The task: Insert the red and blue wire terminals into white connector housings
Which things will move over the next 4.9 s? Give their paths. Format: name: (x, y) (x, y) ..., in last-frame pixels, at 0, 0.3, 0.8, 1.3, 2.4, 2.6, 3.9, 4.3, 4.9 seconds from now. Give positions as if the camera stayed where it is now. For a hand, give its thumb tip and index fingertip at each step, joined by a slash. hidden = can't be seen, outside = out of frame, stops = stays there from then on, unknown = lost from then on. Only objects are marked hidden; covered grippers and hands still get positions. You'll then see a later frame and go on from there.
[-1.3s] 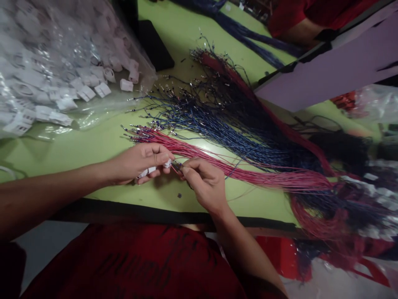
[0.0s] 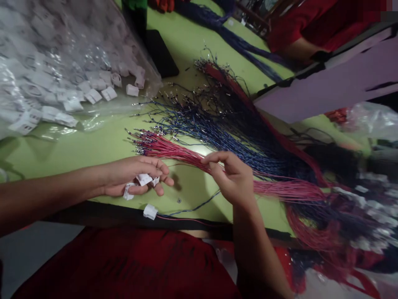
white connector housing: (144, 179) (156, 171) (154, 168) (158, 163) (163, 168) (163, 167) (165, 170) stops
red wire with terminals: hidden (189, 149) (168, 162) (180, 164) (171, 171) (170, 169) (183, 176) stops
blue wire with terminals: hidden hidden hidden hidden hidden hidden (190, 149) (222, 130) (190, 149)
left hand: (163, 179)/(166, 175) (165, 182)/(169, 174) (165, 174)/(165, 170) (166, 160)/(163, 169) (167, 169)/(168, 167) (168, 167)/(168, 165) (168, 162)/(173, 164) (168, 164)/(172, 166) (167, 164)/(176, 154)
right hand: (211, 160)/(205, 162) (194, 149)/(188, 153) (169, 165)/(163, 169) (183, 166)/(179, 166) (171, 173)/(170, 177) (174, 167)/(171, 172) (191, 151)/(187, 151) (221, 127)/(220, 133) (191, 151)/(191, 156)

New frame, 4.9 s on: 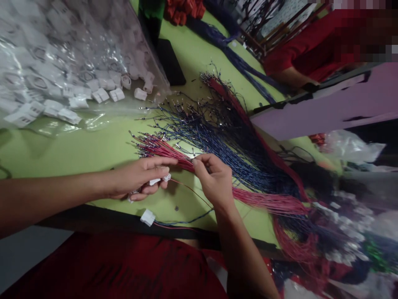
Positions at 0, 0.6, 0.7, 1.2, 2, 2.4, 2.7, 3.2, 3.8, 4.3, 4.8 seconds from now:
red wire with terminals: (183, 185) (177, 182) (176, 181) (171, 184) (175, 181) (176, 180) (175, 179) (175, 179) (173, 180) hidden hidden
blue wire with terminals: (193, 158) (182, 168) (181, 169) (176, 174) (181, 175) (179, 177) (176, 177) (176, 178) (173, 178) stops
left hand: (170, 171)/(178, 160) (170, 170)/(173, 172) (170, 170)/(173, 172) (169, 174)/(166, 177) (169, 171)/(170, 173) (168, 171)/(168, 171) (168, 171)/(168, 171) (168, 170)/(167, 173) stops
right hand: (195, 160)/(194, 164) (183, 169)/(184, 177) (181, 170)/(182, 180) (177, 178)/(176, 174) (186, 177)/(182, 180) (184, 179)/(181, 183) (181, 181)/(177, 183) (182, 182)/(174, 187) (178, 181)/(173, 184) (172, 181)/(167, 185) (174, 178)/(170, 181)

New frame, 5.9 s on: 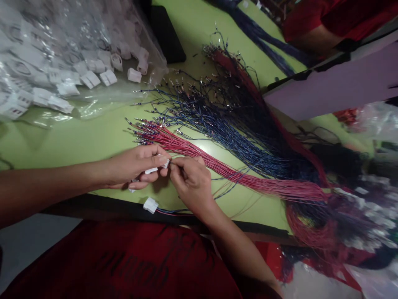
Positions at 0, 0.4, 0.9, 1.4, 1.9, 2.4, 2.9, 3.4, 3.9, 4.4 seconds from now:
white connector housing: (165, 163) (156, 212) stops
white connector housing: (151, 170) (158, 175) (166, 182) (167, 178) (167, 157) (166, 157) (166, 162) stops
blue wire with terminals: (172, 161) (197, 223) hidden hidden hidden hidden hidden hidden hidden hidden
red wire with terminals: hidden hidden (192, 156) (170, 198) (182, 161) (179, 161) (175, 163) (187, 173) (187, 178) (180, 171)
blue wire with terminals: hidden hidden hidden hidden hidden hidden hidden (219, 119) (214, 127) (180, 155)
left hand: (170, 159)/(165, 163) (167, 165)/(165, 160) (176, 186)/(174, 184) (174, 186)/(171, 180) (168, 155)/(168, 155) (170, 157)/(166, 157) (170, 161)/(166, 161) (170, 161)/(167, 159) (170, 163)/(173, 161) (169, 162)/(170, 161)
right hand: (172, 164)/(165, 168) (187, 164)/(182, 170) (197, 158)/(192, 158) (178, 196)/(175, 198) (185, 166)/(181, 164) (182, 163)/(177, 170) (182, 162)/(177, 169) (221, 117)/(217, 122) (219, 134)/(212, 130) (185, 156)/(181, 157)

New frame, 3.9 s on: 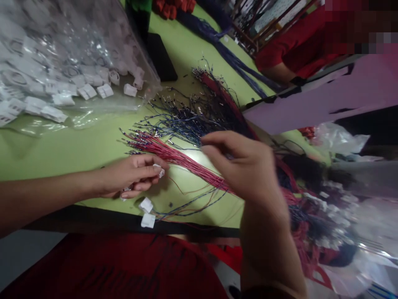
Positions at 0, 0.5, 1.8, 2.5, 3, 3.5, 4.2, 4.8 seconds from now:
white connector housing: (159, 170) (161, 172) (159, 176) (158, 171) (157, 170) (157, 173) (157, 172) (151, 233)
red wire with terminals: (177, 186) (170, 179) hidden (169, 181) (167, 181) hidden hidden (169, 227)
blue wire with terminals: (201, 141) (170, 164) (167, 173) (171, 176) (168, 177) (164, 178) (163, 175) (178, 217)
left hand: (162, 171)/(164, 169) (161, 171)/(162, 170) (163, 172)/(158, 176) (163, 172)/(158, 168) (163, 171)/(160, 169) (164, 177)/(160, 174) (162, 172)/(158, 172) (149, 159)/(153, 155)
right hand: (206, 147)/(199, 144) (176, 165)/(172, 166) (173, 176)/(166, 177) (177, 178)/(173, 182) (172, 179)/(169, 186) (168, 180)/(162, 186) (166, 175)/(159, 179) (191, 162)/(184, 165)

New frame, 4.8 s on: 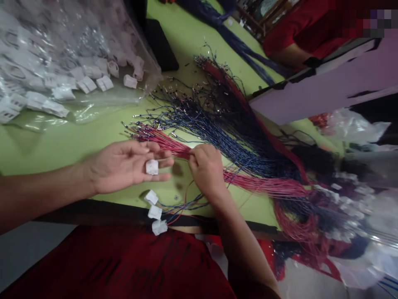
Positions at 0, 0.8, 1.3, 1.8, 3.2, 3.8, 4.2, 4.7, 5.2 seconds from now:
white connector housing: (152, 167) (163, 161) (160, 153) (163, 154) (160, 154) (160, 159) (159, 162) (160, 154) (160, 155)
red wire with terminals: (190, 153) (234, 160) (176, 155) (174, 158) hidden (174, 169) (175, 170) (175, 160) (173, 160)
blue wire with terminals: hidden hidden hidden hidden (157, 156) (177, 154) (174, 159) (178, 158) (175, 159)
left hand: (152, 151)/(157, 147) (165, 164)/(170, 160) (166, 150)/(167, 156) (169, 153)/(167, 157) (166, 159)/(169, 158) (168, 157)/(170, 159) (167, 155)/(164, 165) (165, 147)/(162, 156) (166, 147)/(160, 157)
right hand: (196, 154)/(189, 157) (234, 157)/(230, 159) (180, 159)/(176, 159) (177, 160)/(171, 163) (165, 162)/(157, 160) (183, 156)/(179, 155) (179, 162)/(175, 162) (185, 159)/(182, 163) (180, 161)/(176, 166)

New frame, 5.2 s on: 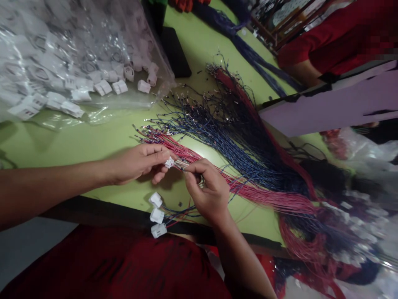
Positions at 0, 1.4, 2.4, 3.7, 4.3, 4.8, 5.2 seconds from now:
white connector housing: (169, 163) (170, 166) (163, 199) (153, 210) stops
handful of white connector housings: hidden hidden hidden (149, 177) (166, 173) stops
red wire with terminals: (181, 169) (181, 175) (173, 203) (191, 206) hidden hidden hidden
blue wire with terminals: (183, 168) (186, 167) (172, 201) (193, 202) hidden hidden hidden
red wire with terminals: hidden hidden hidden (208, 165) (200, 165) (195, 169) (190, 167)
left hand: (175, 155)/(168, 164) (174, 158)/(175, 164) (163, 141)/(159, 154) (173, 159)/(176, 157) (185, 166)/(188, 165) (184, 155)/(183, 164) (182, 159)/(184, 163)
right hand: (188, 170)/(183, 174) (191, 170)/(187, 174) (176, 197)/(173, 202) (211, 165)/(207, 169) (200, 161)/(201, 166) (200, 171)/(193, 172) (193, 171)/(187, 174)

